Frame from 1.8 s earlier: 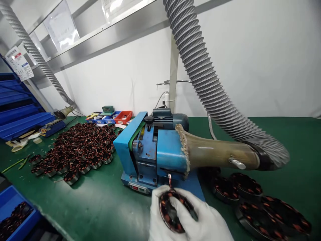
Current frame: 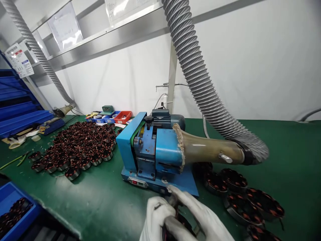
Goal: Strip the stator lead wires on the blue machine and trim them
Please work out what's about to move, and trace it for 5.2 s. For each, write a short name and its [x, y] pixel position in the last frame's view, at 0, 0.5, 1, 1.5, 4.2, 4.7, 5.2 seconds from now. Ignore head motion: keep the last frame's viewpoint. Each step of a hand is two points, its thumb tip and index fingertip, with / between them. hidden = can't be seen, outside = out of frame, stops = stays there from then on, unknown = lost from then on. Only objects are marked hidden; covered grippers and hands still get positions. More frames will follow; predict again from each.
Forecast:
black stator with copper windings: hidden outside [183, 235] [171, 180] outside [174, 240] [177, 236]

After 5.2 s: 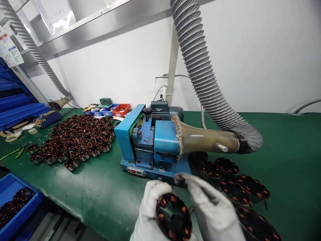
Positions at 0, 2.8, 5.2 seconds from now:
left hand: [186, 229]/[172, 192] [172, 209]/[167, 192] [179, 222]/[162, 186]
right hand: [187, 179]/[184, 175] [181, 207]/[178, 190] [184, 179]/[178, 175]

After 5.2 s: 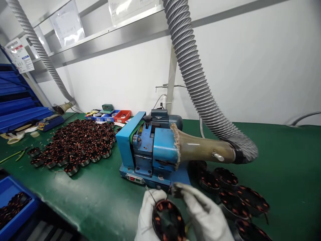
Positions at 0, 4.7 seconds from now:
left hand: [176, 231]/[160, 194] [112, 192]/[98, 180]

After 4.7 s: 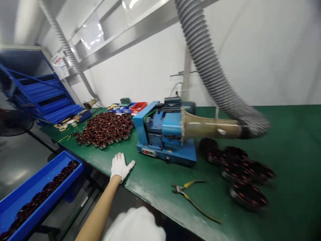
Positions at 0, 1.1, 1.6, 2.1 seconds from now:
black stator with copper windings: [249, 196] hidden hidden [160, 187]
left hand: [133, 162]/[123, 154] [159, 195]/[153, 172] unknown

